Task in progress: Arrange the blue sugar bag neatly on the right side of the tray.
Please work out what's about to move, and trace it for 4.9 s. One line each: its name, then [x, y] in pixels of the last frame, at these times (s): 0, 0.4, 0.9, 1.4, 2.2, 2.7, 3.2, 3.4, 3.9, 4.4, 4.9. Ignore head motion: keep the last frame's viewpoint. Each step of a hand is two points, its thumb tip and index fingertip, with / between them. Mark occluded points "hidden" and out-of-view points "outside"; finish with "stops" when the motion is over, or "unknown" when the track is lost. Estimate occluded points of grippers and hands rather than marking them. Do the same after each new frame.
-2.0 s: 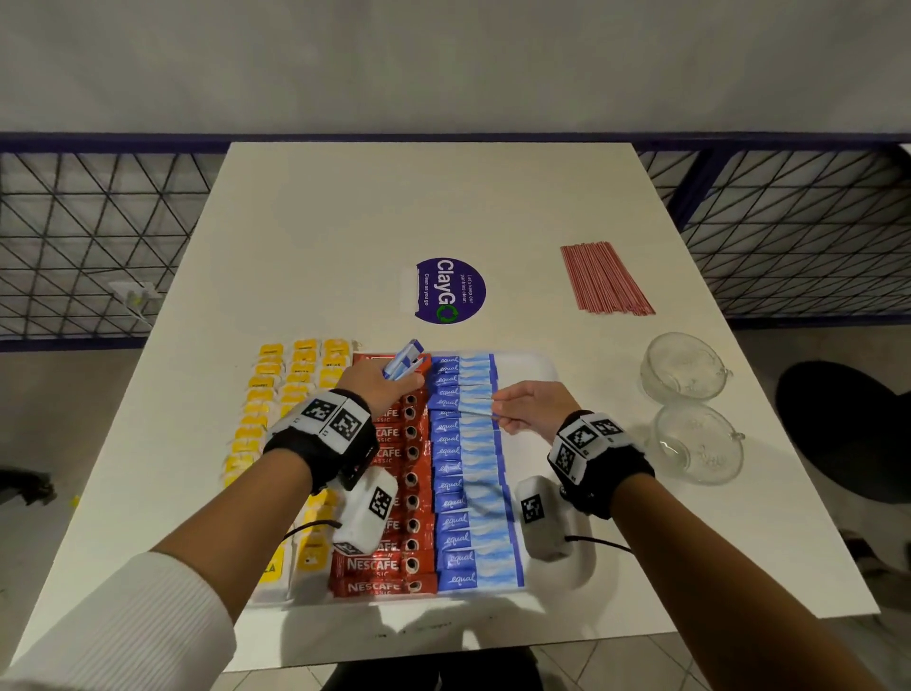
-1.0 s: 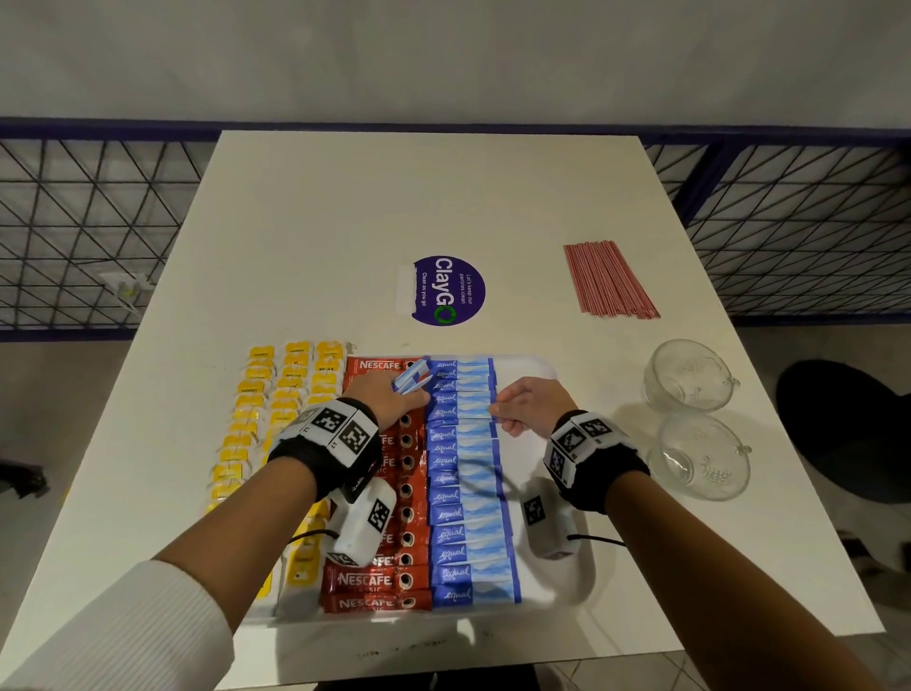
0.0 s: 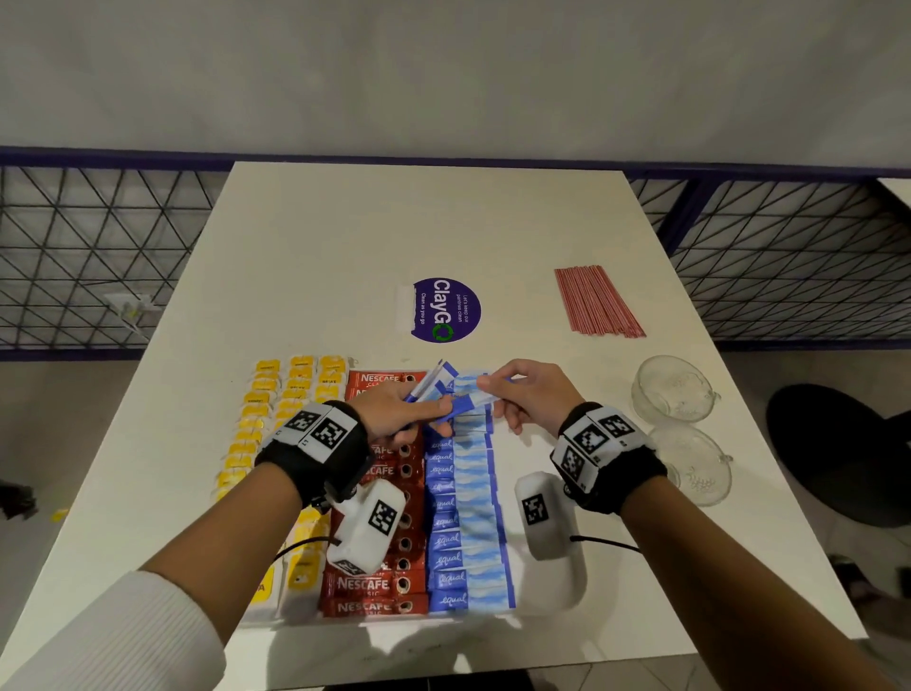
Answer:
blue sugar sachet: [464, 402] [462, 412] [460, 427] [459, 430] [459, 424] [459, 424] hidden hidden hidden hidden hidden
blue sugar sachet: hidden hidden hidden hidden hidden hidden hidden hidden [446, 411] [454, 438] [460, 443]
bunch of blue sugar sachets: [431, 383] [421, 391] [408, 392] [411, 400] [425, 399] [428, 397] [449, 383] [461, 382] [428, 388] [413, 403] [429, 418]
left hand: [451, 398]/[449, 421] [443, 410]/[443, 416] [427, 409]/[429, 406] [426, 412]/[409, 425] [428, 413]/[421, 408] [430, 415]/[426, 408] [459, 399]/[451, 411] [463, 409]/[458, 415] [442, 396]/[434, 425] [428, 417]/[423, 425] [433, 429]/[427, 431]
right hand: [476, 380]/[488, 387] [483, 407]/[477, 401] [493, 433]/[489, 429] [495, 435]/[487, 428] [487, 422]/[497, 424] [484, 418]/[494, 427] [469, 378]/[475, 376] [457, 390]/[458, 385] [473, 401]/[470, 392] [483, 431]/[486, 434] [495, 445]/[491, 446]

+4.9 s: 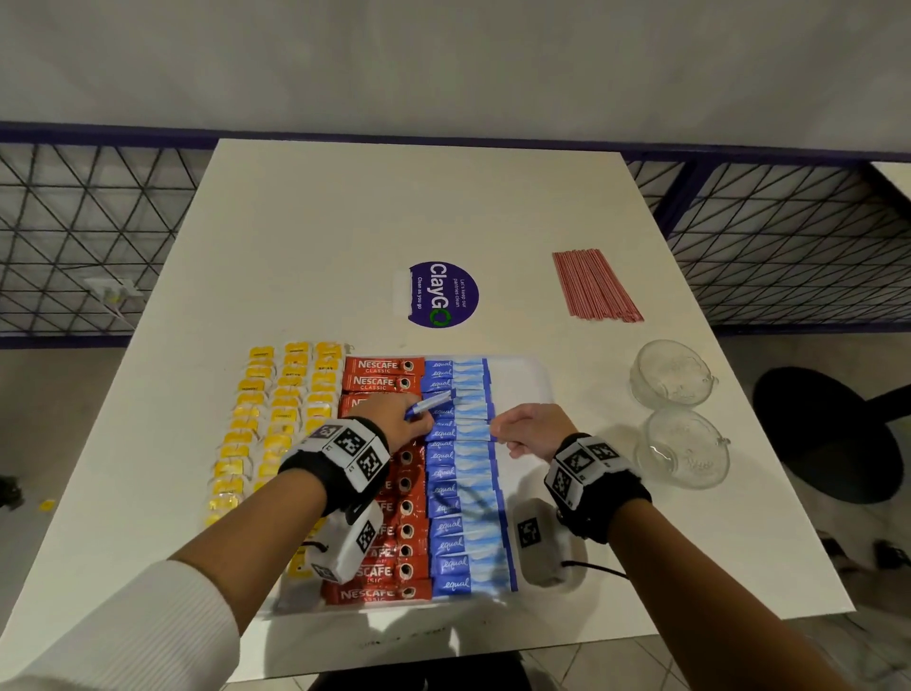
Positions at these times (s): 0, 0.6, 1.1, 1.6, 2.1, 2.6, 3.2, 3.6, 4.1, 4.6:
blue sugar sachet: hidden hidden hidden [455, 393] [459, 440] [464, 457] [465, 449] [464, 451] hidden hidden
bunch of blue sugar sachets: [428, 405] [436, 400] [459, 381] [402, 383] [409, 425] [415, 428] [427, 427] [429, 425] [463, 418] [476, 413]
left hand: [433, 415]/[426, 418] [442, 420]/[429, 426] [469, 397]/[462, 417] [419, 394]/[426, 423] [420, 432]/[438, 417] [434, 454]/[428, 446] [435, 449]/[433, 441] [436, 444]/[434, 445] [474, 441]/[464, 446] [446, 391]/[464, 407]
right hand: [495, 431]/[491, 431] [487, 432]/[497, 432] [466, 386]/[468, 380] [474, 389]/[469, 381] [481, 438]/[493, 431] [491, 445]/[495, 452] [493, 447]/[492, 449] [491, 453]/[499, 451] [474, 421]/[473, 400] [492, 417]/[491, 427]

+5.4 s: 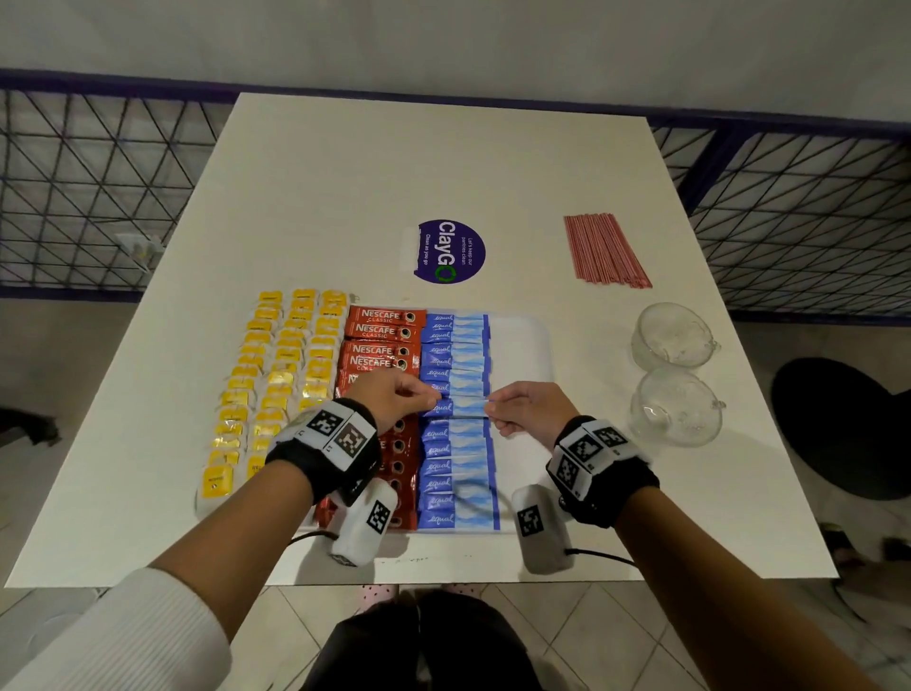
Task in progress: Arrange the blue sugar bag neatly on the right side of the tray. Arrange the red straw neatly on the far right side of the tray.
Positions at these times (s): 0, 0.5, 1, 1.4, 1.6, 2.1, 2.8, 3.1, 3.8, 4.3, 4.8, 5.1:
bundle of red straws: [605, 249] [605, 249] [605, 249] [605, 249] [605, 249] [605, 249] [591, 248] [592, 244] [583, 250] [592, 243] [560, 216] [529, 215]
single red straw: hidden hidden hidden hidden hidden hidden hidden hidden hidden hidden [589, 247] [562, 233]
left hand: [436, 396]/[438, 394] [439, 411]/[437, 401] [437, 407]/[437, 401] [457, 360]/[454, 367] [483, 316]/[479, 328] [556, 232]/[554, 239] [601, 235]/[571, 253] [623, 259]/[578, 250] [584, 254]/[568, 252] [596, 249]/[580, 256] [577, 221]/[563, 211] [540, 223]/[544, 219]
right hand: [484, 409]/[487, 407] [484, 418]/[495, 414] [482, 414]/[496, 417] [496, 363]/[512, 370] [523, 303]/[534, 311] [665, 216]/[684, 223] [611, 233]/[614, 239] [604, 222]/[597, 237] [624, 223]/[617, 247] [634, 248]/[643, 247] [587, 246]/[601, 242] [579, 256]/[579, 249]

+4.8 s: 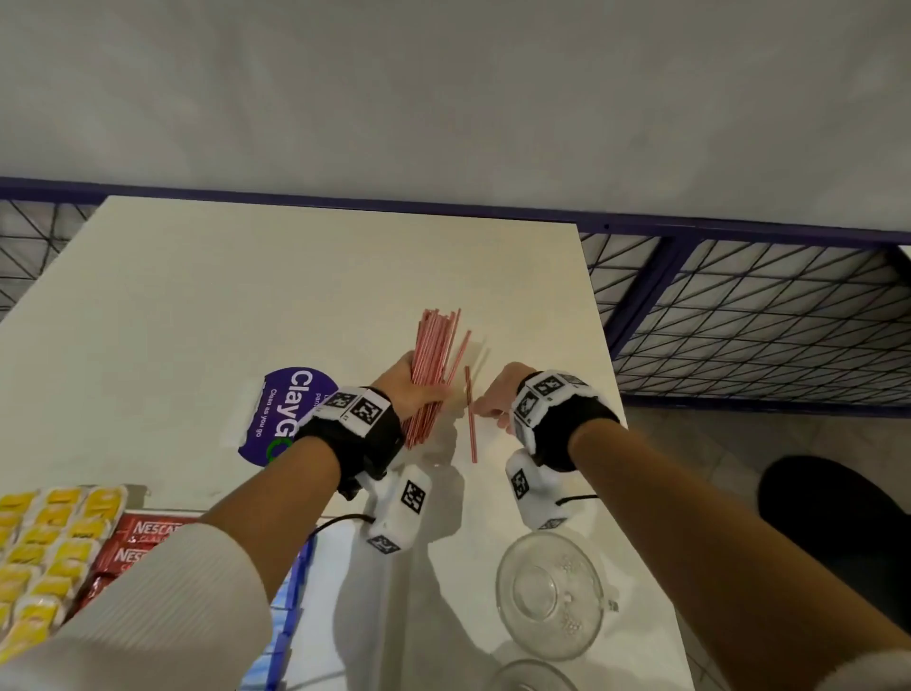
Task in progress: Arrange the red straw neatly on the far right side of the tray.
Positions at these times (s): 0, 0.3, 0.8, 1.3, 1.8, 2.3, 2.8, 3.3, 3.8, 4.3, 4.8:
bundle of red straws: [431, 376] [387, 379] [344, 383] [348, 396] [356, 405] [353, 400] [358, 394] [355, 393] [342, 442] [307, 668] outside
single red straw: [471, 415] [439, 393] [396, 392] [368, 399] hidden hidden hidden hidden hidden hidden hidden
left hand: [451, 386]/[440, 366] [405, 385]/[405, 386] [372, 367]/[367, 370] [379, 403]/[371, 385] [379, 418]/[383, 405] [366, 413]/[350, 422] [373, 414]/[368, 413] [364, 410]/[346, 418] [382, 470]/[384, 451] [352, 690]/[337, 671] outside
right hand: [469, 412]/[486, 410] [455, 429]/[463, 412] [393, 385]/[392, 389] [367, 392]/[359, 387] [334, 414]/[355, 396] [314, 406]/[334, 385] [318, 400]/[340, 376] [310, 393]/[339, 392] [303, 396]/[314, 415] [271, 603]/[273, 647] [284, 656]/outside

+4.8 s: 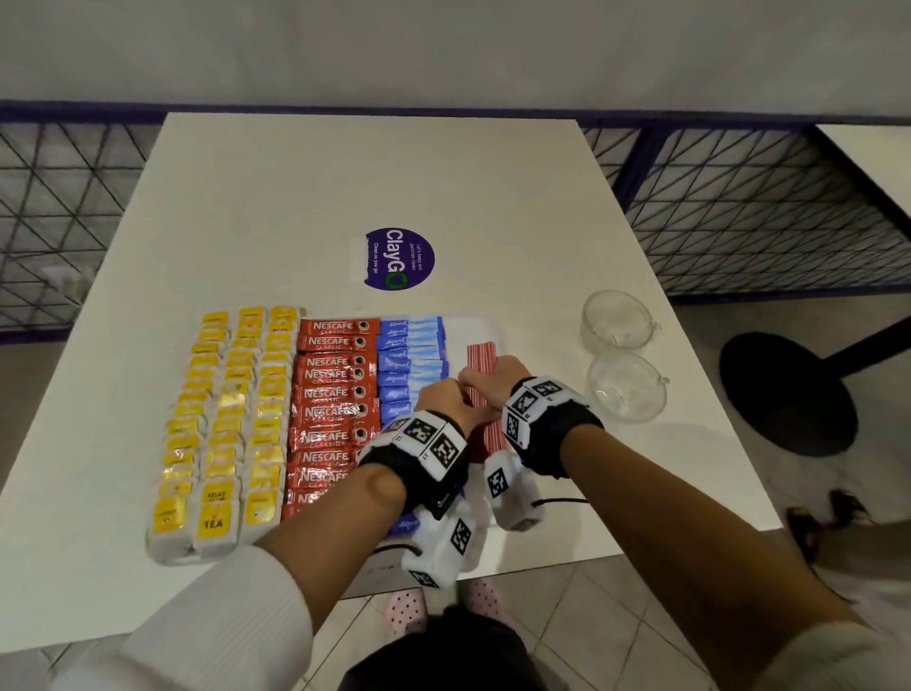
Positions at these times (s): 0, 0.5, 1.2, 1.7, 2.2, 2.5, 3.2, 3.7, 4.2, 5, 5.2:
bundle of red straws: [484, 396] [484, 402] [486, 408] [488, 411] [487, 409] [483, 411] [483, 411] [469, 420] [462, 346] [451, 244] [452, 242]
white tray of sachets: [339, 425] [339, 425] [339, 425] [339, 425] [339, 425] [339, 425] [339, 425] [362, 423] [355, 369] [355, 266] [353, 260]
left hand: [492, 403]/[464, 402] [485, 389]/[468, 388] [468, 398]/[450, 392] [469, 403]/[464, 409] [466, 397]/[463, 404] [449, 386]/[448, 397] [139, 442]/[126, 439] [155, 452]/[168, 456] [163, 384]/[174, 383] [202, 271]/[211, 263] [205, 260]/[213, 258]
right hand: [455, 373]/[483, 388] [461, 366]/[479, 382] [495, 391]/[502, 407] [508, 394]/[511, 384] [496, 433]/[520, 388] [518, 421]/[520, 401] [526, 414]/[514, 413] [523, 422]/[514, 416] [513, 358]/[511, 352] [493, 256]/[489, 259] [492, 254]/[487, 257]

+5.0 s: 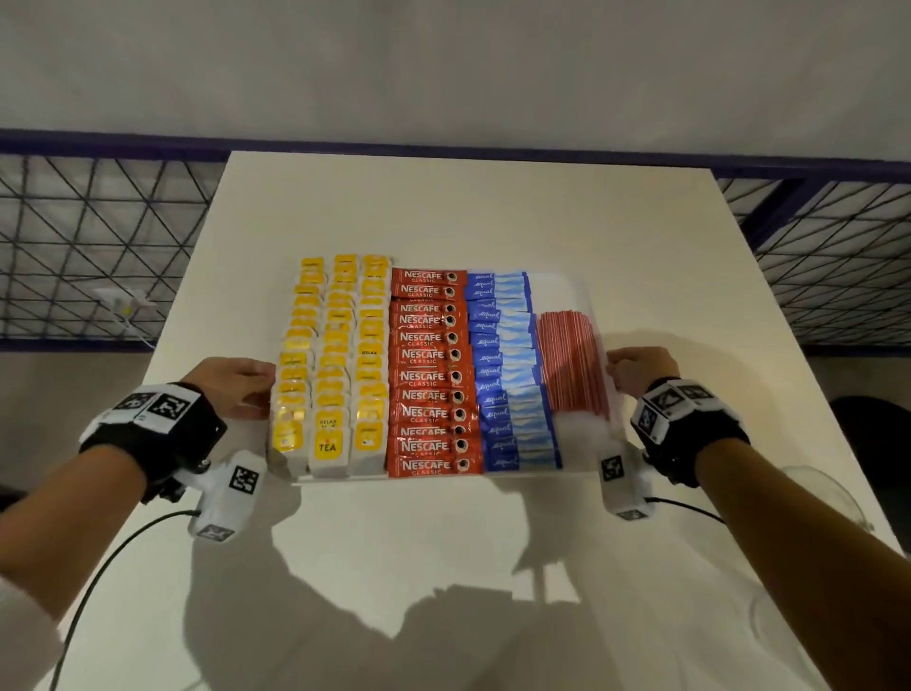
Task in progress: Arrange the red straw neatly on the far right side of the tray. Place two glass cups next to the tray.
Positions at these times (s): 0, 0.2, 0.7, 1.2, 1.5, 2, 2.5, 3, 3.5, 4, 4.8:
clear glass cup: [818, 502] [818, 502] [818, 502] [818, 502] [818, 502] [796, 507] [770, 458] [670, 323] [640, 297] stops
clear glass cup: [776, 620] [776, 620] [776, 620] [776, 620] [776, 620] [811, 624] [762, 570] [695, 461] [696, 448] [684, 444] [666, 379]
left hand: [264, 380]/[275, 377] [267, 365]/[278, 366] [267, 371]/[278, 376] [382, 380]/[392, 372] [615, 548]/[611, 504] outside/[761, 574] [808, 640]/[741, 511] [730, 510]/[675, 406] [724, 499]/[673, 388] [676, 479]/[643, 436] [638, 352]/[600, 336]
right hand: [613, 366]/[604, 363] [612, 362]/[602, 360] [604, 362]/[600, 364] [738, 395]/[738, 375] [868, 498]/[862, 444] [845, 563]/[782, 456] [803, 514]/[763, 416] [687, 363]/[679, 284] [658, 338]/[671, 252] [757, 461]/[732, 444] [740, 343]/[723, 342]

